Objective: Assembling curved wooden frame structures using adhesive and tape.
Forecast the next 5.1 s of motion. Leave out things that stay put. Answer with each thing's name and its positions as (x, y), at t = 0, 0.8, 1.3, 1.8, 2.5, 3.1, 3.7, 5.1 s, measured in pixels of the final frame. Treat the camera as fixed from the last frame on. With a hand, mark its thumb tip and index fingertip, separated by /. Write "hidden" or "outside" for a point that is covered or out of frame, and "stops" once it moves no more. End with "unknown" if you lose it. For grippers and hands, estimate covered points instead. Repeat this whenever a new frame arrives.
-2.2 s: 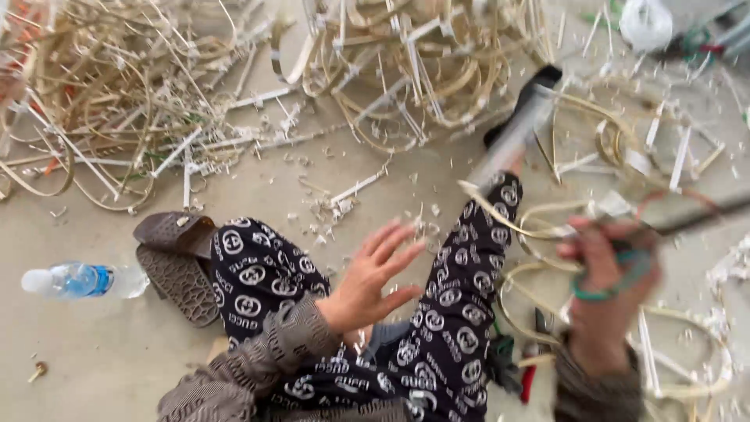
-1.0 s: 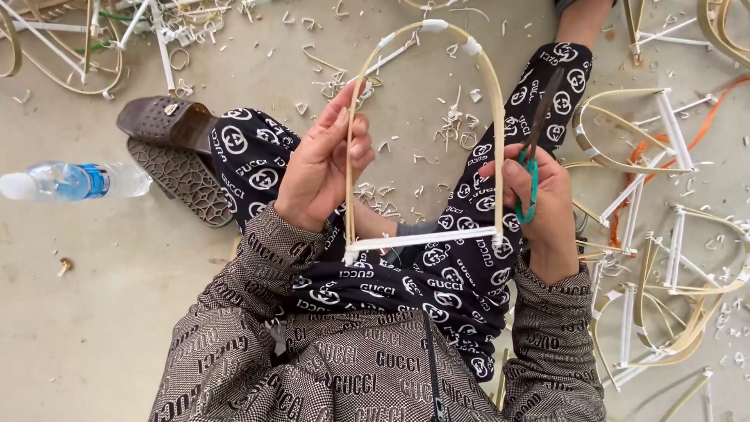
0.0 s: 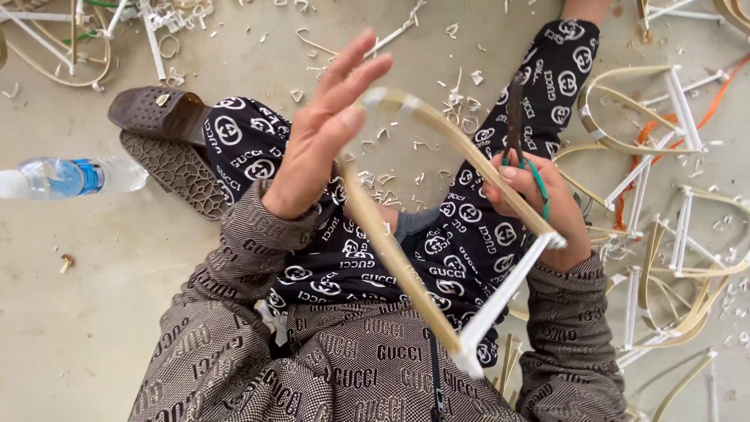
arched bamboo frame with white crossbars: (445, 229) (385, 107) (420, 126) (451, 135) (564, 185) (571, 179) (548, 174) (534, 197)
green-handled scissors: (516, 155) (457, 156) (421, 158) stops
dark gray sandpaper piece: (541, 240) (541, 240) (535, 237) (531, 235) (467, 178) (486, 156) (511, 135) (527, 114)
left hand: (358, 121)/(381, 73) (393, 169)/(417, 163) (386, 174)/(398, 159) (410, 174)/(420, 164) (423, 197)/(439, 183) (433, 226)/(446, 208) (431, 240)/(445, 227) (415, 242)/(429, 233)
right hand: (506, 168)/(494, 168) (448, 161)/(449, 151) (544, 187)/(550, 175) (519, 250)/(543, 230) (455, 187)/(456, 166) (485, 140)/(505, 137) (512, 144)/(519, 137) (519, 113)/(519, 105)

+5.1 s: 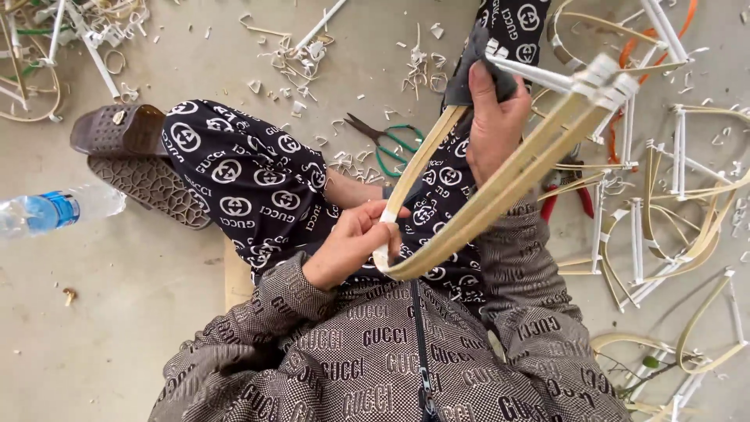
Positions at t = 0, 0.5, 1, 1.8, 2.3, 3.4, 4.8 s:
arched bamboo frame with white crossbars: (510, 158) (346, 63) (515, 161) (432, 106) (477, 131) (511, 99) (488, 111)
dark gray sandpaper piece: (480, 73) (484, 130) (390, 135) (378, 124) (401, 123) (407, 122) (470, 42)
left hand: (395, 228)/(410, 216) (245, 114)/(300, 136) (385, 253)/(393, 226) (344, 215)/(360, 200) (385, 240)/(388, 223) (381, 217)/(383, 232) (374, 216)/(378, 237)
right hand: (477, 72)/(477, 62) (481, 123)/(474, 120) (390, 137)/(388, 134) (396, 138)/(390, 132) (397, 122)/(407, 112) (412, 109)/(415, 95) (489, 76)/(503, 73)

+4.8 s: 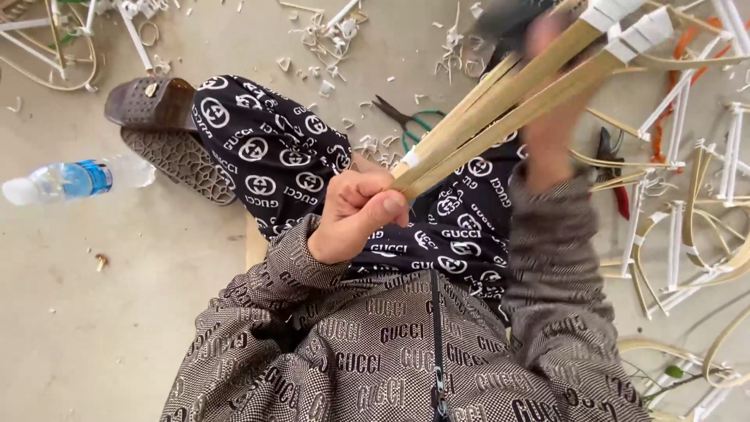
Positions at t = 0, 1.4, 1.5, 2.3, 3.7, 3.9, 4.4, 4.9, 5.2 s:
arched bamboo frame with white crossbars: (527, 94) (518, 78) (517, 89) (410, 93) (426, 101) (454, 80) (473, 107) (446, 63) (424, 32)
dark gray sandpaper piece: (510, 21) (444, 107) (445, 113) (493, 182) (535, 130) (564, 127) (612, 185) (566, 212) (585, 210)
left hand: (395, 200)/(398, 222) (383, 167)/(402, 154) (390, 178)/(412, 166) (322, 68)/(324, 45) (385, 160)/(410, 162) (362, 133)/(395, 134) (355, 102)/(360, 60) (403, 117)/(416, 77) (406, 74)/(420, 43)
right hand: (528, 59)/(543, 57) (442, 107)/(446, 97) (454, 99)/(462, 92) (502, 175)/(514, 149) (476, 120)/(470, 113) (510, 123)/(504, 116) (588, 177)/(602, 158) (571, 195)/(579, 178) (581, 199)/(581, 192)

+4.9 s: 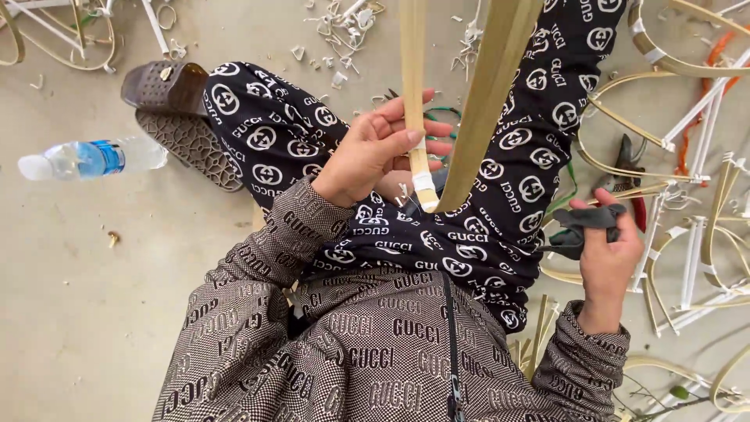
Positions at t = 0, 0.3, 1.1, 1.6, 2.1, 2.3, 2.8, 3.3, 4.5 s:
arched bamboo frame with white crossbars: (463, 76) (434, 46) hidden hidden outside stops
dark gray sandpaper piece: (584, 227) (603, 226) (637, 224) (728, 269) stops
clear plastic bottle of amber tea: hidden hidden outside outside outside outside hidden (645, 381) hidden
left hand: (419, 129)/(433, 89) (423, 87)/(437, 57) (469, 198)/(485, 186) (313, 110)/(295, 75) (208, 94)/(164, 51) (194, 96)/(160, 64) (199, 88)/(172, 73) (249, 69)/(227, 53) (252, 56)/(234, 40)
right hand: (589, 209)/(597, 192) (598, 213)/(599, 207) (512, 215)/(527, 211) (575, 229)/(599, 217) outside outside outside outside outside

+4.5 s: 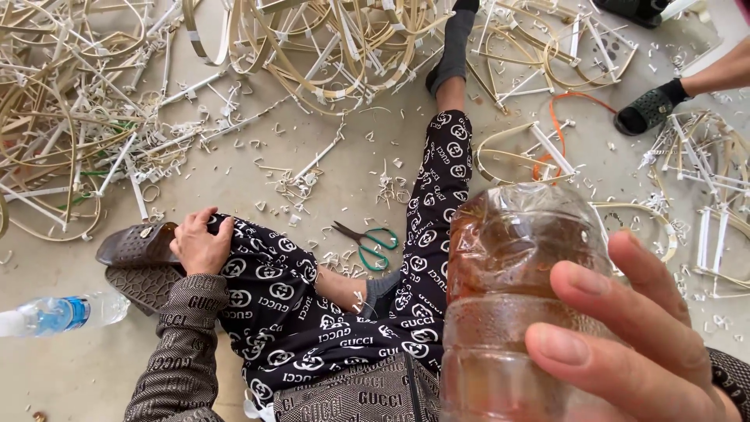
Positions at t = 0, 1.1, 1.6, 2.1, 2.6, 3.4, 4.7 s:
green-handled scissors: (367, 243) (367, 243) (367, 243) (367, 243) (367, 243) (367, 243) (380, 258)
clear plastic bottle of amber tea: (527, 311) (534, 305) (610, 206) (641, 205) (618, 190) stops
arched bamboo frame with white crossbars: (521, 152) (521, 152) (521, 152) (521, 152) (521, 152) (526, 157) (324, 305)
left hand: (230, 220)/(215, 211) (224, 233)/(210, 223) (180, 221)/(179, 223) (184, 228)/(179, 231) (203, 245)/(183, 241) (275, 309)/(236, 277) (326, 242)/(339, 228)
right hand: (502, 392)/(533, 393) (527, 400)/(561, 312) (597, 225)/(641, 190) (647, 196)/(680, 200) (561, 231)/(584, 219) (515, 191)/(502, 194) (384, 272)/(386, 256)

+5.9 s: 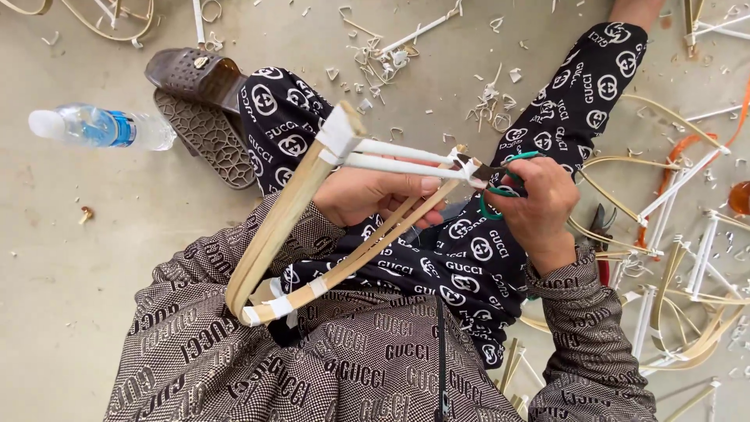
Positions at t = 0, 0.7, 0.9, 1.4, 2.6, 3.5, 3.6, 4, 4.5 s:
green-handled scissors: (495, 179) (444, 158) stops
dark gray sandpaper piece: (583, 289) (583, 289) (583, 289) (583, 289) (583, 289) (583, 289) (583, 289) (583, 289) (525, 281)
arched bamboo frame with white crossbars: (340, 211) (454, 117) (457, 103) (482, 124) (498, 131) (492, 159) (457, 144) (410, 92) (449, 135)
left hand: (433, 184)/(454, 180) (366, 66)/(369, 40) (371, 63)/(368, 21) (468, 168)/(440, 59) (466, 188)/(458, 83) (403, 113)/(401, 72) (419, 158)/(419, 120) (428, 203)/(430, 166) (400, 189)/(408, 176)
right hand: (479, 182)/(509, 167) (462, 174)/(467, 153) (537, 147)/(503, 135) (498, 164)/(480, 144) (493, 178)/(475, 160) (504, 279)/(534, 242) (462, 265)/(494, 230) (493, 250)/(514, 215) (512, 287)/(530, 277)

